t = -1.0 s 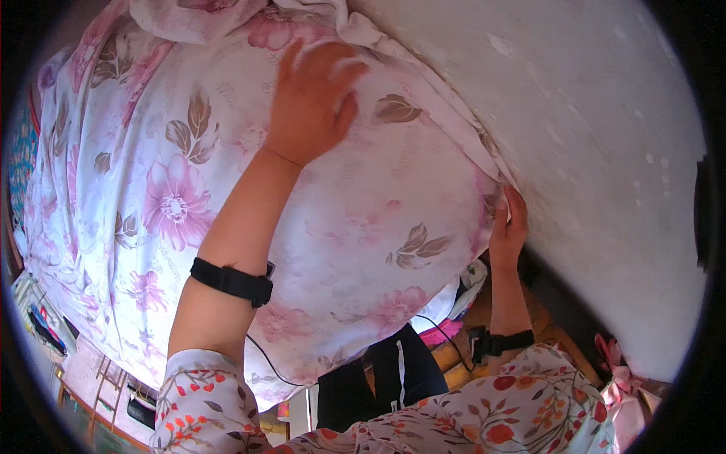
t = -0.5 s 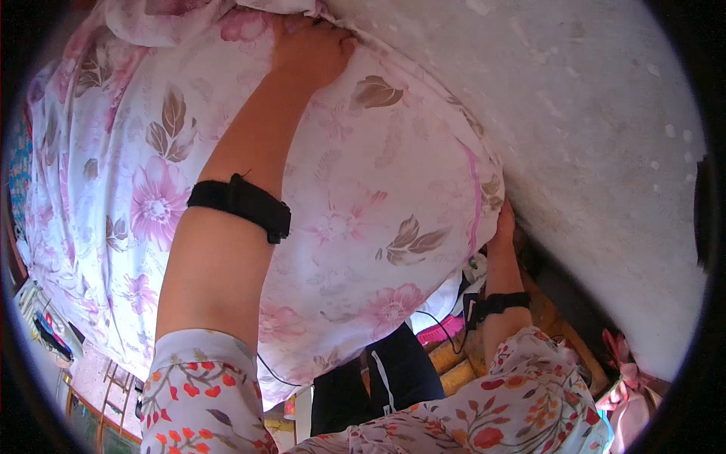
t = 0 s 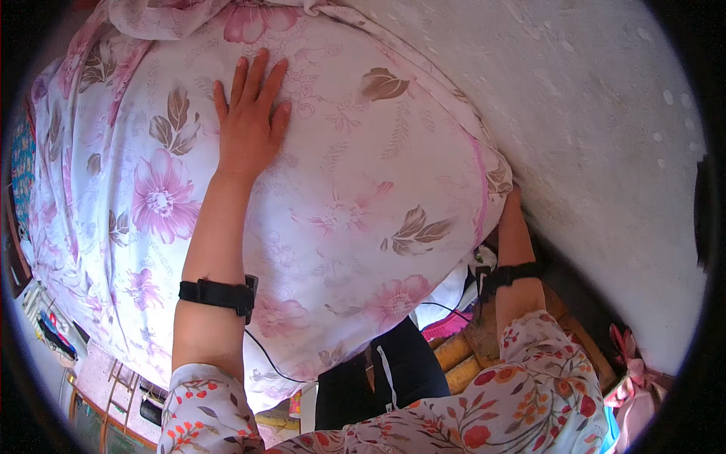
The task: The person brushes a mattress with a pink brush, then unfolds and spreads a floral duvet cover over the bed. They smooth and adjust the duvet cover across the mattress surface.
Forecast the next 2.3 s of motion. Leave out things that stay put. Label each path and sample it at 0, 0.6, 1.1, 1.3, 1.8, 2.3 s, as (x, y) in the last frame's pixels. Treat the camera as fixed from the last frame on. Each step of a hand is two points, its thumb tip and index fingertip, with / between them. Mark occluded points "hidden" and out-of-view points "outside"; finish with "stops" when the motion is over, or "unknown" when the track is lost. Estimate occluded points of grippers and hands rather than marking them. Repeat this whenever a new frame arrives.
left hand: (279, 103)/(283, 65) (292, 110)/(277, 68) (296, 114)/(281, 71) (297, 114)/(281, 71) (300, 115)/(282, 73) (297, 108)/(282, 67)
right hand: (513, 177)/(508, 171) (428, 106)/(437, 92) (355, 70)/(379, 47) (346, 65)/(371, 44) (282, 43)/(305, 12) (415, 158)/(430, 124)

